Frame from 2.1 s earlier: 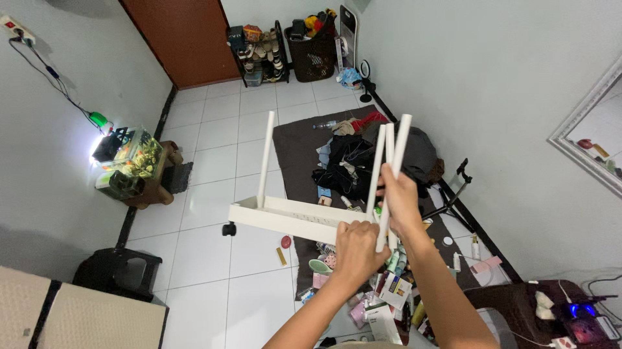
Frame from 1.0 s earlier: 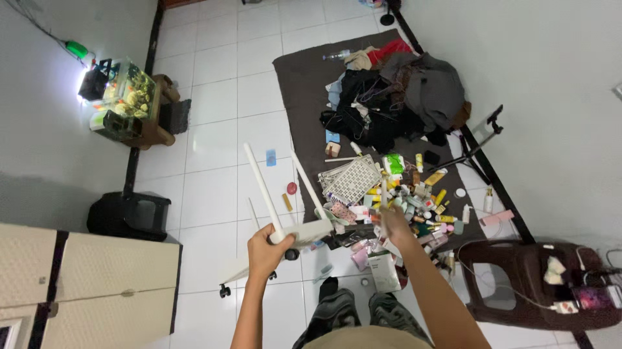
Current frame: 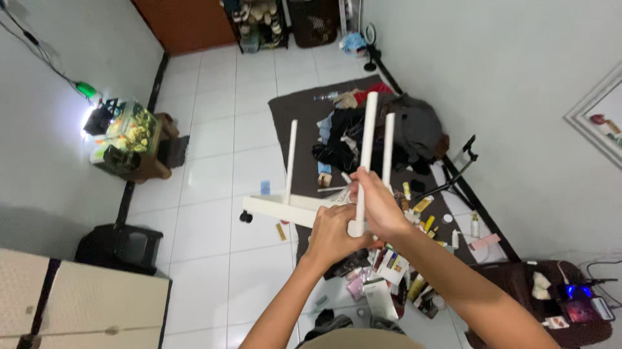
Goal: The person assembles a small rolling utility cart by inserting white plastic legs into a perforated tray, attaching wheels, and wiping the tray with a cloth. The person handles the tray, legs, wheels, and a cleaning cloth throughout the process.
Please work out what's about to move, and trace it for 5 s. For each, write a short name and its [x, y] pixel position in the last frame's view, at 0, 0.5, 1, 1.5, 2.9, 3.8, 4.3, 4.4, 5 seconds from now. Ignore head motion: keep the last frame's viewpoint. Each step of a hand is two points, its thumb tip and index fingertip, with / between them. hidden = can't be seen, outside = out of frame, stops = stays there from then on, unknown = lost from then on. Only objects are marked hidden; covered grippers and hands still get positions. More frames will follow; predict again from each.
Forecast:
white perforated tray: [303, 211] [322, 196] [361, 214] [316, 198] [362, 221] [345, 224] [351, 238] [322, 229] [367, 255]
white plastic leg: [366, 160] [388, 140] [385, 155] [410, 156] [409, 170] [393, 162] [382, 166] [378, 167] [484, 100]
white plastic leg: [388, 155] [430, 132] [476, 161] hidden [478, 190] [445, 176] [444, 188] [412, 176] [422, 196]
white plastic leg: [291, 162] [315, 132] [371, 141] [298, 129] [378, 164] [346, 174] [355, 188] [316, 185] [361, 207]
left hand: [374, 240]/[359, 226] [383, 246]/[372, 228] [382, 257]/[368, 243] [392, 250]/[376, 237] [380, 271]/[374, 252] [386, 257]/[379, 240] [376, 252]/[367, 242] [377, 256]/[368, 244] [340, 251]/[321, 248]
right hand: [360, 167]/[353, 179] [398, 139]/[384, 183] [399, 148]/[383, 191] [411, 153]/[400, 185] [426, 154]/[406, 192] [404, 147]/[392, 176] [384, 153]/[373, 169] [372, 162]/[370, 174] [447, 132]/[443, 144]

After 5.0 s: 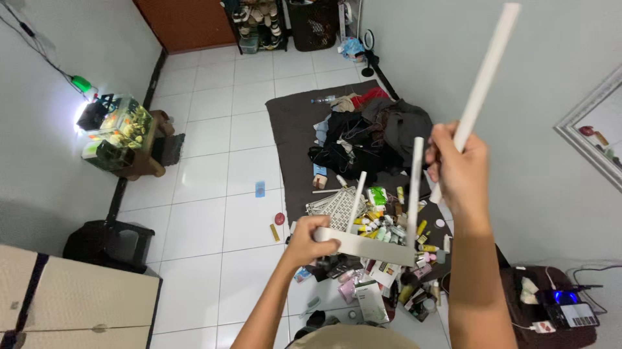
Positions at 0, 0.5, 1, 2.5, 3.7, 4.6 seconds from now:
white perforated tray: [362, 247] [292, 217] [269, 264] [326, 207] [348, 211] [338, 227]
white plastic leg: [473, 103] [387, 211] [360, 215] hidden hidden hidden
white plastic leg: [415, 192] [307, 154] [282, 203] [391, 164] [382, 152] [363, 157]
white plastic leg: [357, 202] [277, 187] [252, 233] [390, 141] [441, 160] [412, 175]
left hand: [336, 243]/[318, 240] [268, 226]/[251, 235] [246, 271]/[229, 282] [378, 252]/[354, 241] [365, 246]/[346, 233] [358, 245]/[345, 232]
right hand: [439, 131]/[435, 143] [384, 229]/[386, 225] [360, 226]/[372, 225] [394, 153]/[382, 179] [394, 140]/[379, 179] [368, 156]/[360, 184]

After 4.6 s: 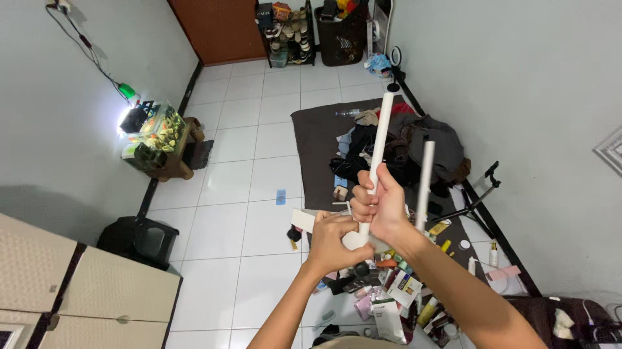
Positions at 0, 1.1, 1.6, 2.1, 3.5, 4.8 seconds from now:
white perforated tray: [350, 231] [295, 250] [277, 271] [292, 258] [304, 210] [338, 234]
white plastic leg: [377, 165] [380, 210] [370, 225] hidden hidden hidden
white plastic leg: [425, 184] [317, 195] [302, 215] [323, 203] [379, 155] [376, 173]
left hand: [369, 249]/[357, 237] [279, 258]/[265, 268] [247, 279]/[233, 295] [269, 265]/[249, 275] [382, 248]/[353, 240] [358, 258]/[329, 247]
right hand: [382, 163]/[373, 191] [376, 221]/[374, 227] [379, 234]/[404, 237] [379, 256]/[379, 265] [376, 166]/[370, 192] [391, 167]/[376, 206]

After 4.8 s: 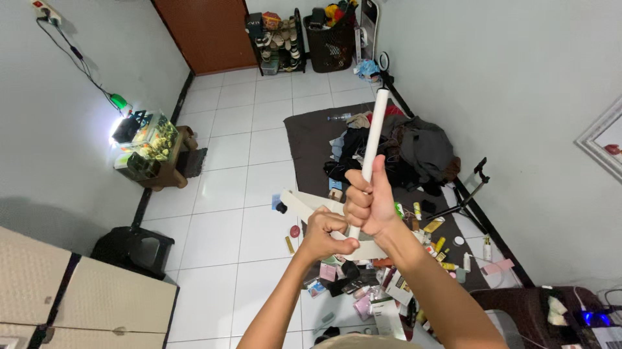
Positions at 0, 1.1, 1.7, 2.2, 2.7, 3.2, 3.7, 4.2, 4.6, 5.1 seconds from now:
white perforated tray: [335, 223] [336, 215] [325, 227] [293, 219] [324, 222] [301, 232] [332, 252] [292, 249] [324, 264] [272, 252]
white plastic leg: [368, 163] [381, 157] [376, 162] [374, 165] [372, 165] [369, 177] [348, 184] [343, 193] [375, 188] [371, 212]
left hand: [355, 244]/[328, 235] [372, 244]/[349, 244] [377, 246]/[362, 242] [381, 245]/[353, 243] [371, 254]/[341, 251] [366, 257]/[352, 251] [350, 258]/[331, 260] [349, 268]/[336, 261] [300, 254]/[293, 270] [244, 256]/[246, 275]
right hand: [381, 156]/[369, 192] [392, 159]/[377, 189] [382, 169]/[374, 199] [375, 169]/[367, 184] [382, 157]/[374, 187] [369, 180]/[359, 200] [353, 180]/[347, 202] [344, 197]/[341, 209] [372, 200]/[366, 203] [363, 225]/[366, 232]

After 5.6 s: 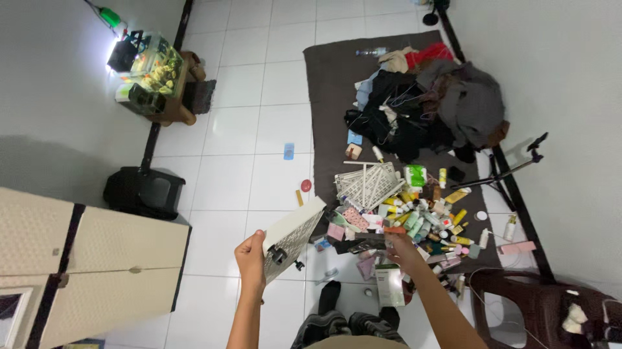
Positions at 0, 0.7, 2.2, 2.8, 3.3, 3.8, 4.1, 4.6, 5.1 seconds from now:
white perforated tray: [290, 236] [361, 241] [360, 264] [348, 280] [357, 276] [367, 273] [359, 267] [372, 284] [367, 270]
black caster wheel: [325, 218] [425, 231] [378, 250] [393, 278] [387, 299] [378, 288] [386, 292] [377, 304] [396, 293]
left hand: [259, 232]/[265, 250] [305, 229]/[304, 248] [357, 241]/[356, 212] [330, 251]/[323, 224] [346, 277]/[340, 252] [359, 284]/[359, 261] [367, 291]/[367, 267] [355, 294]/[361, 268] [375, 293]/[380, 267]
right hand: [387, 234]/[388, 234] [410, 223]/[431, 221] [371, 259]/[386, 249] [381, 296]/[395, 263] [376, 314]/[381, 280] [367, 301]/[379, 272] [375, 305]/[383, 279] [353, 332]/[376, 285] [372, 291]/[387, 284]

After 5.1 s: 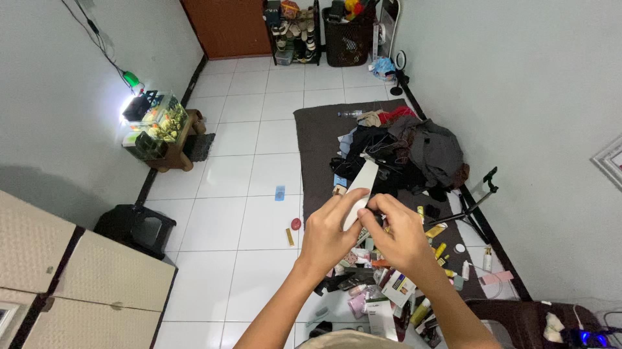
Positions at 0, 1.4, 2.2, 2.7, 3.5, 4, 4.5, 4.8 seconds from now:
white perforated tray: [358, 197] [342, 212] [345, 199] [358, 205] [337, 224] [341, 215] [379, 219] [364, 184]
black caster wheel: [377, 215] hidden [354, 230] [353, 235] [367, 236] hidden hidden hidden
black caster wheel: hidden hidden hidden hidden [381, 167] [391, 191] [387, 203] [402, 209]
left hand: [363, 215]/[365, 190] [328, 211]/[337, 204] [317, 186]/[329, 186] [338, 195]/[349, 197] [315, 191]/[324, 192] [303, 214]/[310, 214] [374, 209]/[361, 185] [356, 185]/[337, 180]
right hand: [362, 213]/[371, 213] [336, 234]/[343, 230] [347, 238]/[352, 219] [338, 245]/[356, 218] [365, 244]/[363, 233] [382, 199]/[394, 188] [368, 204]/[380, 198] [405, 193]/[404, 198]

